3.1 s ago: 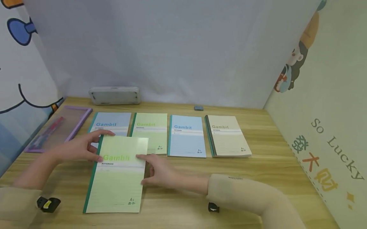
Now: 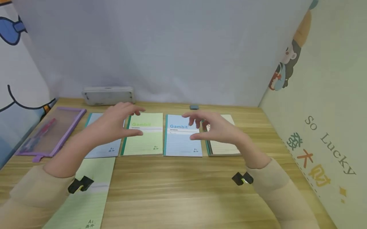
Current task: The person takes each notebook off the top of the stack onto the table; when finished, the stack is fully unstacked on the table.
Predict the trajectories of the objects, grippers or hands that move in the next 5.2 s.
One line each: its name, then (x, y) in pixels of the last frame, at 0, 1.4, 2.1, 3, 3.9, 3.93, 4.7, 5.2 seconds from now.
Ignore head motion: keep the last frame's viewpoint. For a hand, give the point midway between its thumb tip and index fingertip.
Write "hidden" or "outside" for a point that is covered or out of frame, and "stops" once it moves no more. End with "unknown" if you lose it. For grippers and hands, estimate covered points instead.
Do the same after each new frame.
beige Gambit notebook: (224, 139) (224, 139) (224, 133) (226, 131) (221, 122) (220, 121) (208, 115) (198, 116)
left hand: (144, 122) (204, 123) (205, 132) (206, 129) (200, 118) (200, 117) (189, 108) (178, 108)
right hand: (184, 127) (232, 123) (228, 132) (232, 127) (228, 116) (228, 116) (218, 110) (210, 110)

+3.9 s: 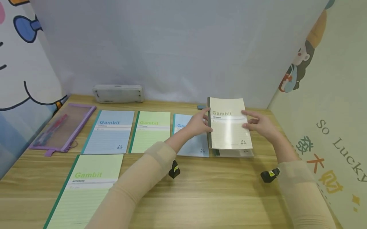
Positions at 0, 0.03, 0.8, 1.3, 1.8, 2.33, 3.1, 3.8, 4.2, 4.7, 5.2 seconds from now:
beige Gambit notebook: (229, 123) (229, 122) (218, 116) (208, 117) (190, 121) (172, 138) (149, 171) (147, 187) (147, 189) (153, 192) (153, 192)
left hand: (207, 118) (207, 117) (197, 108) (186, 108) (171, 111) (152, 127) (136, 156) (136, 173) (135, 173) (145, 155) (172, 142)
right hand: (236, 118) (236, 117) (227, 111) (218, 111) (206, 116) (187, 132) (164, 161) (162, 176) (161, 176) (174, 160) (207, 139)

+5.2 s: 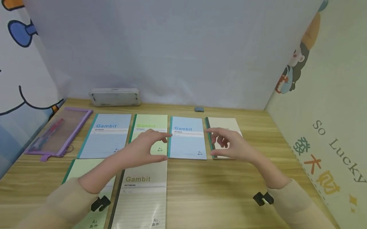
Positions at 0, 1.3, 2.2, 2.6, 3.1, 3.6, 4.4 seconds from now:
beige Gambit notebook: (227, 127) (227, 127) (228, 137) (230, 135) (230, 130) (228, 124) (218, 124)
left hand: (169, 145) (210, 137) (212, 135) (215, 132) (209, 123) (207, 116) (197, 111)
right hand: (204, 142) (232, 135) (233, 131) (236, 129) (236, 124) (235, 117) (226, 113)

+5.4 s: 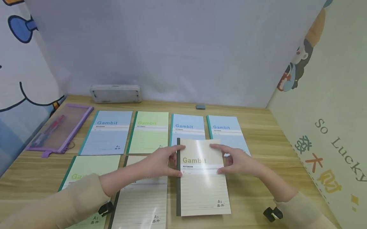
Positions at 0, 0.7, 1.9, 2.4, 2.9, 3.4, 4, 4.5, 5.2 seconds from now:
beige Gambit notebook: (202, 174) (196, 192) stops
light blue Gambit notebook: (228, 134) (228, 134) (228, 134) (228, 134) (228, 134) (228, 136) (231, 133) (238, 132) (246, 140)
left hand: (182, 158) (178, 175) (202, 134) (208, 131) (208, 133) (209, 134) (212, 129) (214, 121) (220, 125)
right hand: (209, 156) (203, 173) (225, 131) (232, 125) (232, 131) (232, 131) (239, 125) (246, 121) (251, 122)

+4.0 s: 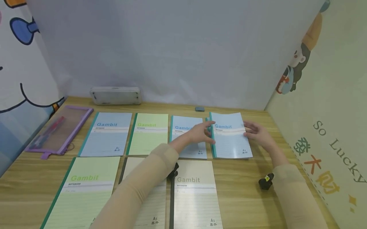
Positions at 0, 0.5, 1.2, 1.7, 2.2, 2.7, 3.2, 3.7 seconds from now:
light blue Gambit notebook: (231, 135) (237, 133) (246, 141) (250, 156) (250, 176) (245, 187) (243, 192) (243, 192)
left hand: (212, 130) (213, 123) (219, 127) (220, 134) (215, 154) (209, 163) stops
right hand: (238, 127) (245, 123) (250, 123) (254, 135) (253, 152) (247, 164) (244, 170) (243, 169)

